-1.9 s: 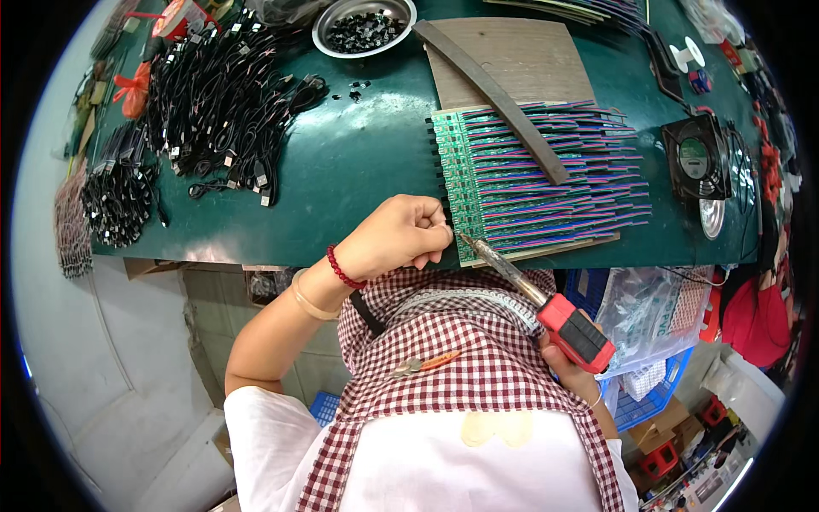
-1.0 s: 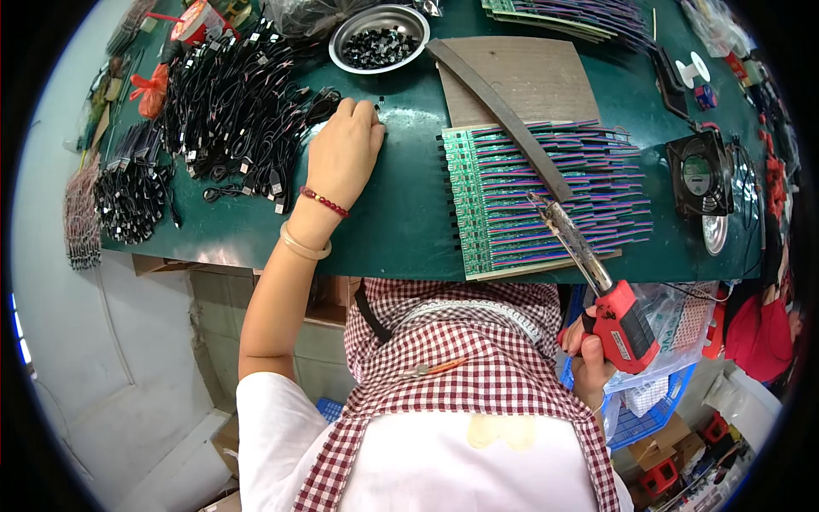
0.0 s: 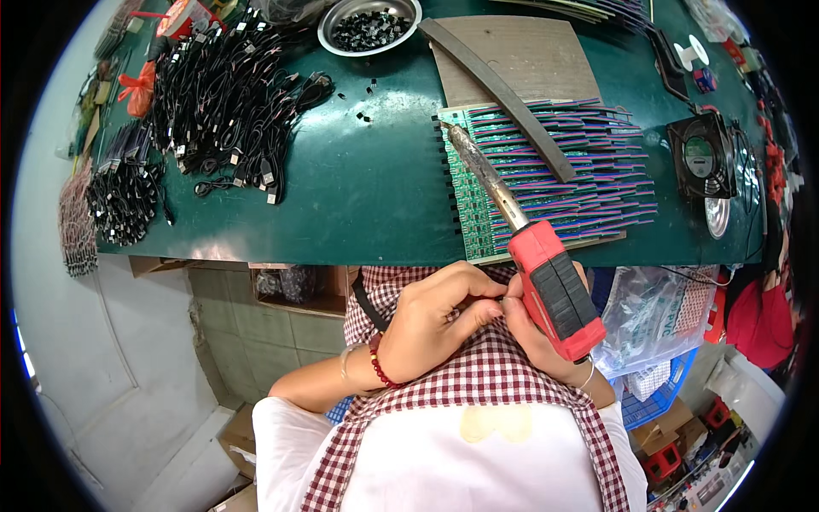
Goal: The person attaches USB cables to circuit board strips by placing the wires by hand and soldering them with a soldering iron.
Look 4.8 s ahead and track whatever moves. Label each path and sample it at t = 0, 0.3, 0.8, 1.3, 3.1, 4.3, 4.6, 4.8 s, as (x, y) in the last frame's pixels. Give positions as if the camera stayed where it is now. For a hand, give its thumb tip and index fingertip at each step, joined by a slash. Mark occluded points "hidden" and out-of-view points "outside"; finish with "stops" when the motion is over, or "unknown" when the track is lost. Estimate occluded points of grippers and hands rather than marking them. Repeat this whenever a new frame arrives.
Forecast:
red soldering gun: (537, 251) (532, 246) (580, 310) (573, 314) (550, 261) (574, 323) stops
left hand: (496, 306)/(492, 293) (478, 296)/(472, 292) (458, 242)/(448, 249) (459, 242)/(448, 248) (506, 331)/(500, 316) (461, 254)/(450, 260) stops
right hand: (503, 303)/(531, 261) (504, 309)/(523, 265) (558, 348)/(559, 343) (550, 351)/(554, 349) (508, 328)/(518, 296) (550, 360)/(555, 358) stops

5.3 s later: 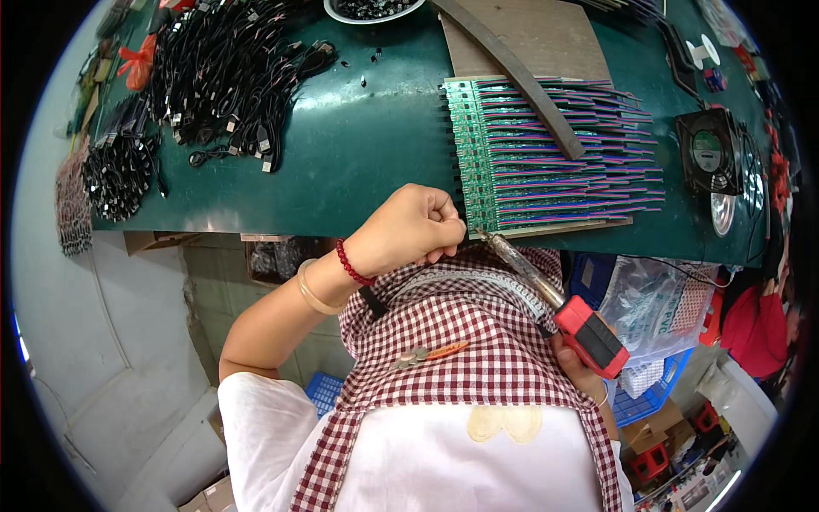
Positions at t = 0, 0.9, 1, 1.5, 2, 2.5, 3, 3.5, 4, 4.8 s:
red soldering gun: (575, 316) (578, 314) (574, 313) (634, 289) (667, 254) (669, 234) (671, 226) (676, 231) (687, 215) (576, 142)
coiled black USB cable: hidden hidden hidden hidden (326, 56) (277, 100) (350, 173) (365, 122) (366, 112) (476, 211)
coiled black USB cable: hidden hidden hidden hidden hidden (274, 105) (356, 184) (342, 108) stops
left hand: (464, 229)/(453, 235) (466, 229)/(453, 236) (465, 228)/(453, 236) (461, 233)/(451, 229) (323, 62)/(314, 47) (262, 121)/(255, 108) (337, 193)/(344, 158) (347, 141)/(350, 130) (354, 138)/(361, 122) (502, 209)/(496, 202)
right hand: (550, 352)/(558, 345) (552, 348)/(558, 342) (553, 347)/(558, 340) (613, 331)/(606, 287) (646, 296)/(637, 257) (650, 274)/(639, 234) (651, 268)/(638, 227) (657, 272)/(643, 234) (668, 260)/(654, 220) (529, 217)/(552, 176)

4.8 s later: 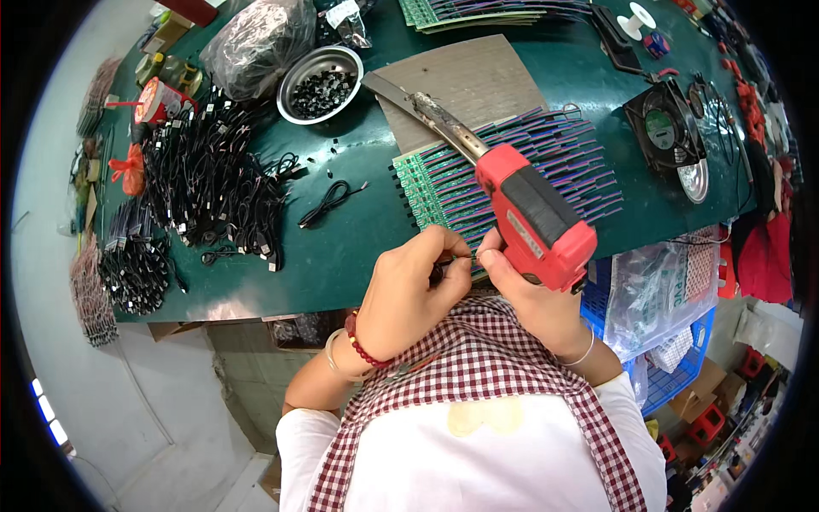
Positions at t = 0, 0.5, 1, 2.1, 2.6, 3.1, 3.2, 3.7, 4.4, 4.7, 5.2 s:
red soldering gun: (512, 186) (525, 181) (503, 177) (541, 204) (524, 213) (529, 211) (523, 210) (527, 210) (537, 213) stops
left hand: (461, 263)/(454, 260) (449, 260)/(440, 258) (456, 262)/(448, 258) (396, 168)/(389, 165) stops
right hand: (485, 264)/(498, 223) (490, 258)/(498, 236) (485, 262)/(485, 241) (528, 260)/(536, 237) (513, 263)/(520, 249) (518, 263)/(524, 248) (515, 263)/(521, 248) (516, 264)/(522, 252) (523, 272)/(528, 249) (521, 274)/(527, 257) (525, 275)/(530, 257)

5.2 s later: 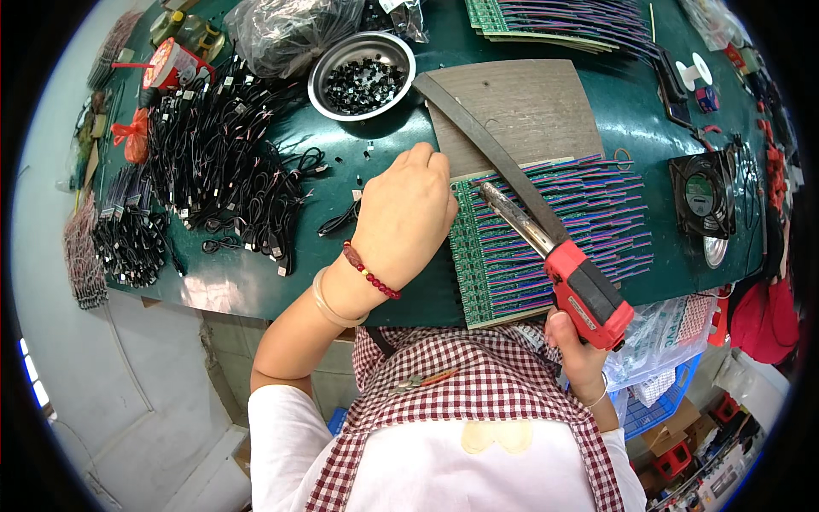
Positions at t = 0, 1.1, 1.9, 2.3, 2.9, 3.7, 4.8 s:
red soldering gun: (569, 266) (627, 251) (556, 226) (573, 226) (566, 219) (628, 244) (569, 274)
coiled black USB cable: (339, 221) (334, 212) (475, 311) (463, 303) (469, 301) (429, 235) (440, 197)
left hand: (440, 187)/(434, 184) (332, 217)/(325, 200) (495, 314)/(493, 299) (489, 304)/(481, 302) (493, 293)/(489, 285) (446, 229)/(443, 224) (441, 194)/(434, 193)
right hand: (546, 321)/(553, 302) (605, 293)/(604, 265) (514, 304)/(533, 274) (530, 300)/(537, 282) (521, 299)/(527, 281) (585, 300)/(583, 272) (541, 325)/(549, 309)

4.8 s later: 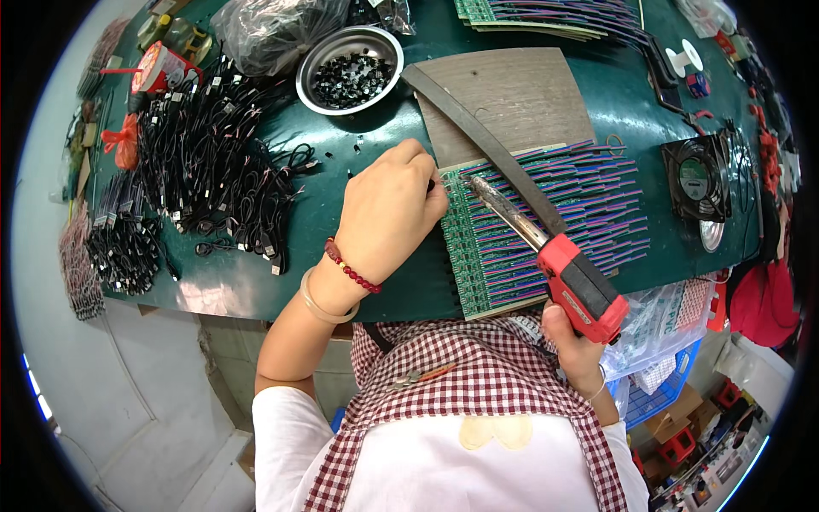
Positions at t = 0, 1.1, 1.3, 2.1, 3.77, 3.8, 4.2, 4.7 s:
red soldering gun: (564, 261) (561, 267) (553, 267) (615, 250) (570, 220) (571, 219) (580, 208) (590, 209)
coiled black USB cable: (430, 187) (433, 182) (432, 184) (398, 204) stops
coiled black USB cable: hidden hidden hidden hidden (474, 292) (473, 292) (460, 283) (478, 302)
left hand: (431, 185)/(424, 184) (433, 183)/(425, 180) (432, 184)/(425, 179) (402, 190)/(382, 166) (501, 289)/(495, 287) (502, 289)/(495, 287) (479, 283)/(472, 283) (493, 295)/(494, 293)
right hand: (538, 314)/(546, 298) (539, 317)/(545, 302) (536, 317)/(543, 299) (590, 294)/(593, 264) (530, 296)/(550, 263) (529, 298)/(546, 267) (538, 287)/(563, 243) (538, 279)/(539, 262)

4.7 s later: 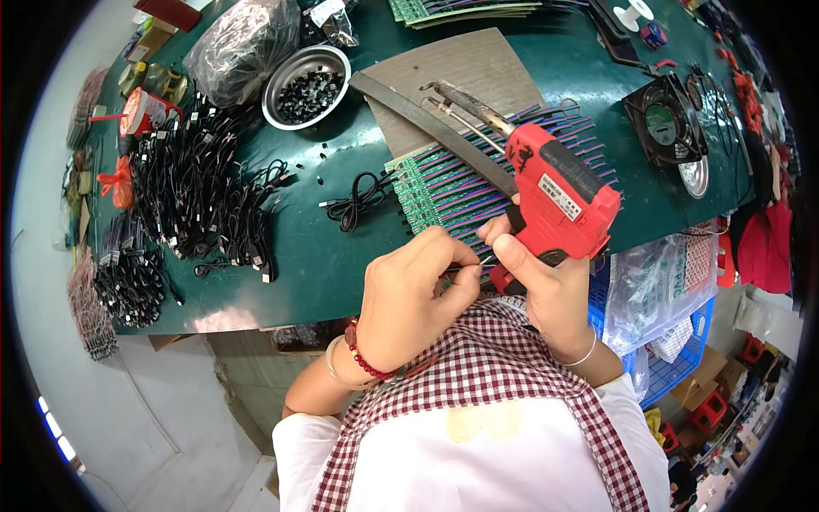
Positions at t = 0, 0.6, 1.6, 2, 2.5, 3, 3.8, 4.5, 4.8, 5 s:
red soldering gun: (541, 165) (543, 166) (530, 239) (547, 235) (542, 242) (547, 241) (534, 249) (558, 230) (586, 210) (596, 194)
coiled black USB cable: (448, 275) (403, 245) hidden hidden hidden hidden hidden hidden (363, 215) (363, 215)
left hand: (463, 266)/(461, 264) (425, 233)/(418, 227) (398, 181)/(390, 179) (400, 179)/(391, 179) (399, 182)/(391, 180) (400, 181)/(393, 180) (401, 179)/(395, 176) (395, 182)/(388, 170) (273, 218)/(257, 215) (259, 226)/(252, 228)
right hand: (502, 243)/(501, 227) (511, 242)/(517, 209) (520, 289)/(527, 270) (534, 287)/(536, 270) (536, 286)/(537, 279) (531, 290)/(533, 279) (522, 299)/(525, 282) (544, 277)/(543, 255) (571, 256)/(569, 228) (582, 243)/(576, 215)

